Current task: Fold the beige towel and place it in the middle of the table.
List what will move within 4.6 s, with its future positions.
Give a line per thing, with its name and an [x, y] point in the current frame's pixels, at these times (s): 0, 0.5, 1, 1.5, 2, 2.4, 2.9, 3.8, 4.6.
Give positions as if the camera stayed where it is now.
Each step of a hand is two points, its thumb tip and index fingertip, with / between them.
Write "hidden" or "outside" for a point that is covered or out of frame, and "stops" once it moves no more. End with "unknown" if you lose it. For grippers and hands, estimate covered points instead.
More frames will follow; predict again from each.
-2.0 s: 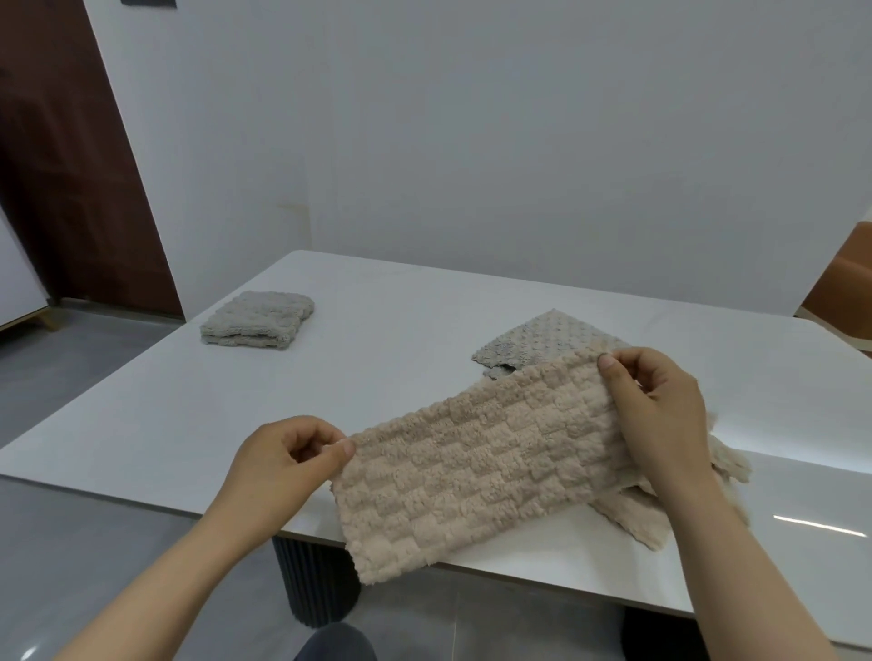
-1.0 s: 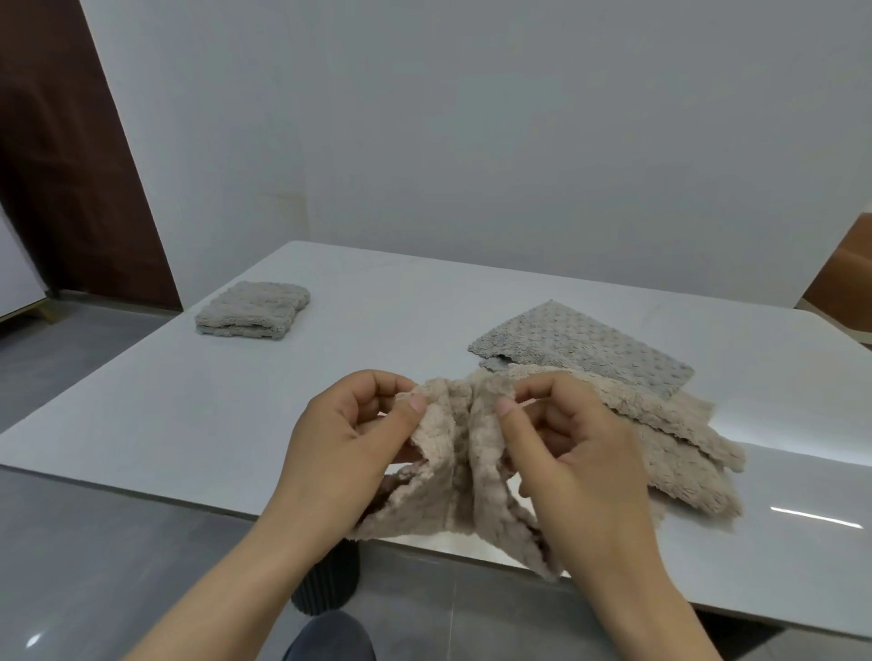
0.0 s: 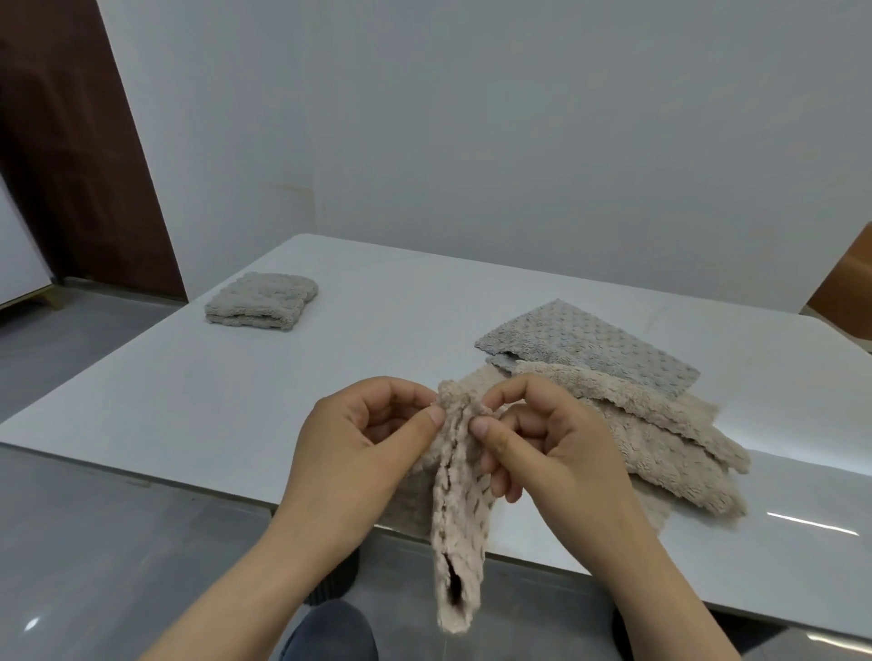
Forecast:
beige textured towel: [461, 504] [459, 507] [446, 497] [408, 484] [396, 453] [389, 459] [397, 467] [402, 408] [436, 267]
left hand: [441, 410]/[444, 408] [460, 416]/[457, 415] [442, 420]/[433, 422] [367, 391]/[370, 401] [346, 405]/[345, 406] [369, 424]/[361, 408] [374, 483]/[369, 423] [357, 418]/[377, 383] [404, 267]/[414, 256]
right hand: [475, 422]/[481, 417] [469, 419]/[480, 419] [472, 436]/[480, 421] [477, 451]/[504, 456] [441, 445]/[455, 394] [430, 507]/[429, 448] [449, 522]/[435, 474] [445, 426]/[431, 391] [460, 273]/[454, 259]

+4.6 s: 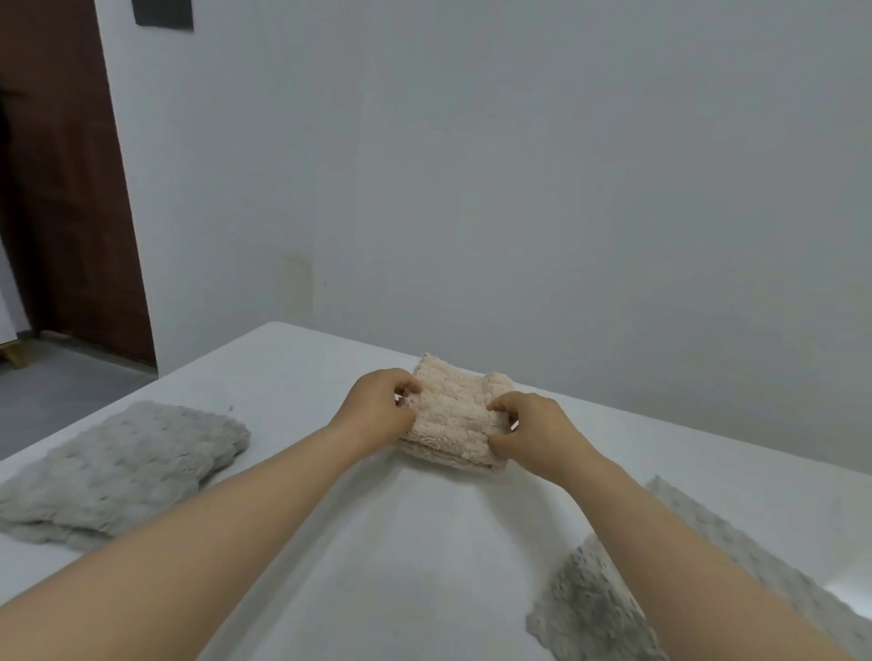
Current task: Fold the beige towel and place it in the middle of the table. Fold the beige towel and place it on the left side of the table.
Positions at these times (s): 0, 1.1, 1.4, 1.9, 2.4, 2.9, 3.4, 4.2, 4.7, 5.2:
left hand: [402, 410]/[420, 390] [450, 593]/[467, 530] outside unknown
right hand: [496, 433]/[487, 402] outside/[664, 571] unknown

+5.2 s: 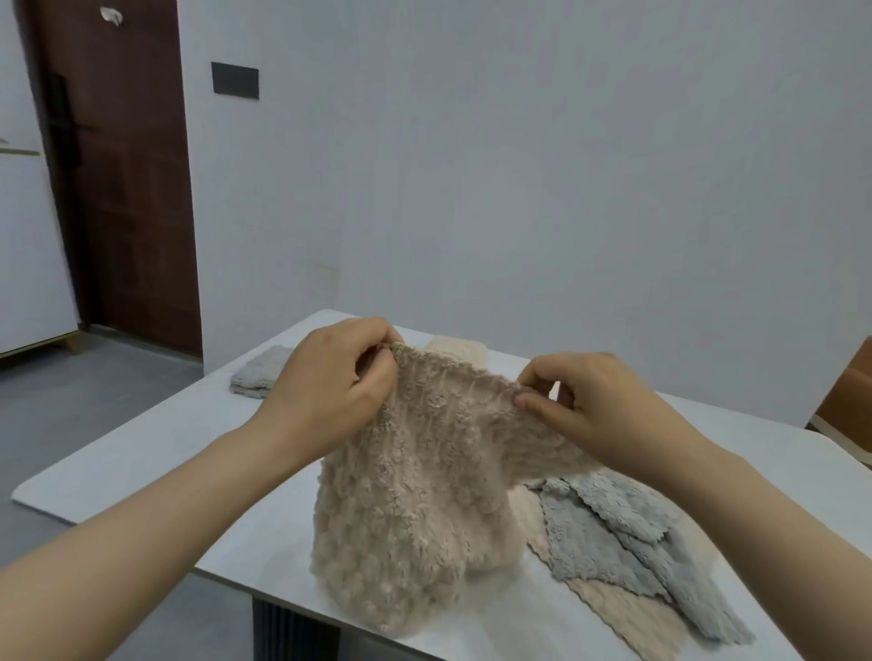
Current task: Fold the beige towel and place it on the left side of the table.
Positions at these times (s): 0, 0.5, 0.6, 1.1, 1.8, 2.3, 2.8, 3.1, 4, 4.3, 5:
beige textured towel: [416, 477] [381, 485] [386, 488] [413, 485] [415, 489] [488, 437] [519, 498] [522, 528] [521, 492] [521, 497] [526, 522]
left hand: [382, 350]/[393, 372] [371, 335]/[390, 350] [382, 336]/[400, 349] [418, 315]/[426, 321] [401, 316]/[409, 319] [386, 304]/[390, 316] [435, 365]/[430, 358] [465, 394]/[477, 388] [460, 394]/[481, 400] [491, 396]/[499, 396] [480, 391]/[495, 403]
right hand: [515, 391]/[524, 406] [523, 421]/[525, 413] [492, 442]/[488, 417] [438, 474]/[446, 480] [510, 482]/[517, 501] [623, 362]/[625, 384] [561, 391]/[555, 404] [522, 405]/[516, 416] [493, 410]/[506, 425] [491, 401]/[500, 420] [494, 398]/[512, 415]

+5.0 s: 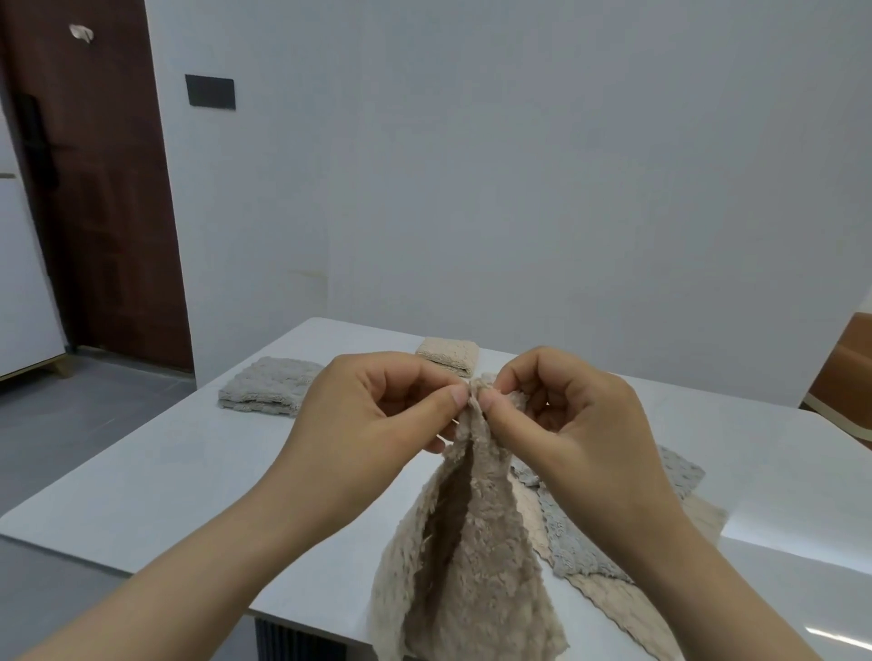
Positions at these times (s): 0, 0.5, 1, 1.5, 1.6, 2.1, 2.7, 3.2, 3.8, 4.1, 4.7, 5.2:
beige textured towel: [470, 538] [460, 532] [424, 487] [460, 476] [465, 474] [446, 473] [463, 495] [509, 515] [508, 503] [503, 528] [511, 487] [541, 466]
left hand: [463, 392]/[477, 404] [451, 385]/[460, 404] [398, 344]/[405, 366] [373, 343]/[384, 359] [371, 341]/[383, 355] [372, 334]/[384, 352] [453, 365]/[452, 374] [453, 468]/[440, 452] [445, 522]/[473, 528] [456, 474]/[466, 479] [459, 503]/[453, 525] [469, 522]/[469, 570]
right hand: [477, 398]/[495, 414] [470, 398]/[484, 414] [507, 418]/[520, 434] [541, 397]/[548, 381] [547, 384]/[557, 365] [556, 372]/[555, 345] [481, 382]/[473, 391] [492, 369]/[495, 388] [522, 343]/[516, 358] [519, 362]/[510, 372] [567, 335]/[559, 348] [581, 331]/[571, 340]

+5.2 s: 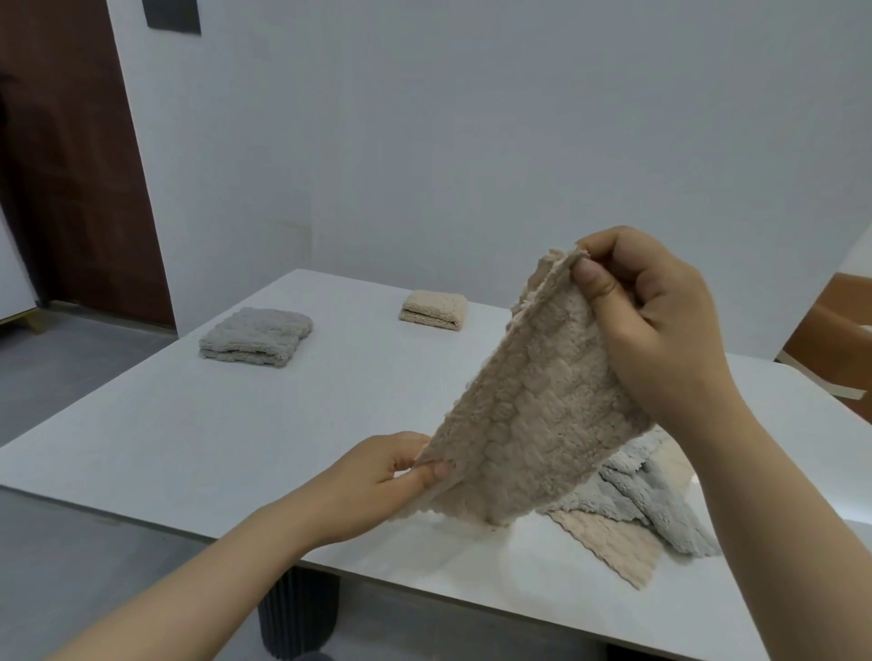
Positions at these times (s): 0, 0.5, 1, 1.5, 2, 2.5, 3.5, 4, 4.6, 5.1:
beige textured towel: [531, 402] [492, 407] [497, 349] [508, 345] [548, 369] [503, 386] [556, 369] [538, 390] [488, 445] [485, 484]
left hand: [457, 459]/[457, 502] [404, 433]/[387, 411] [435, 464]/[425, 483] [432, 473]/[435, 475] [395, 463]/[389, 468] [460, 354]/[458, 339] [464, 468]/[468, 485] [390, 429]/[388, 445] [345, 409]/[339, 414] [328, 423]/[335, 429]
right hand: [578, 263]/[567, 273] [552, 264]/[539, 281] [556, 202]/[544, 223] [579, 198]/[569, 222] [546, 228]/[538, 247] [535, 228]/[530, 246] [604, 208]/[594, 216] [631, 241]/[623, 249] [635, 397]/[624, 392] [642, 419]/[631, 425]

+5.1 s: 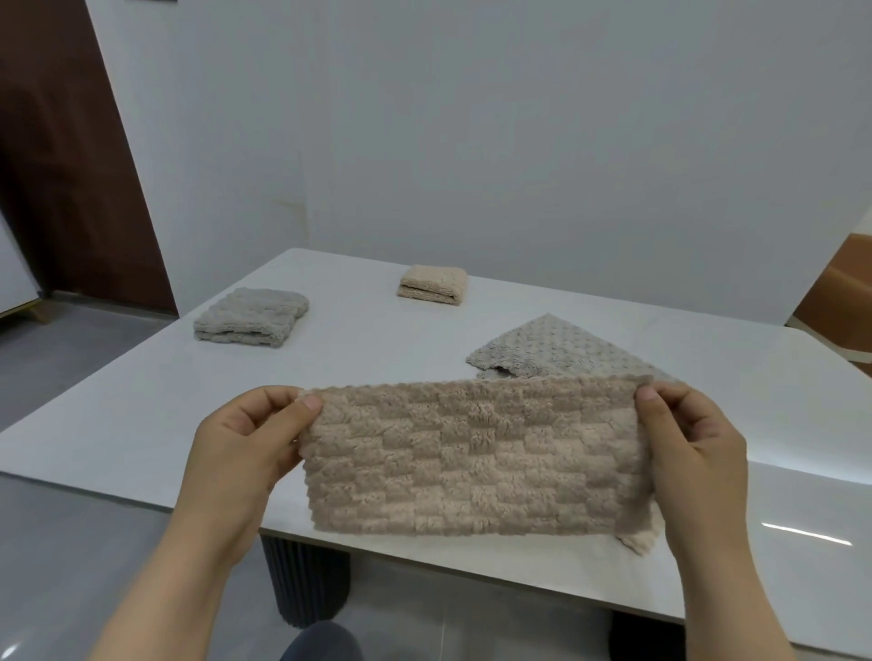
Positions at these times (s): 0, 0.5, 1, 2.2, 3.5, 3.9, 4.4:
beige textured towel: [480, 457] [480, 470] [456, 488] [441, 522] [402, 516] [418, 508] [365, 488]
left hand: [316, 400]/[323, 405] [338, 393]/[338, 409] [420, 408]/[422, 412] [449, 442]/[435, 429] [331, 418]/[344, 415] [368, 462]/[381, 434] [320, 435]/[325, 387]
right hand: [644, 386]/[632, 392] [629, 382]/[622, 392] [484, 412]/[486, 412] [445, 438]/[449, 434] [463, 437]/[491, 457] [472, 411]/[487, 399] [409, 466]/[400, 458]

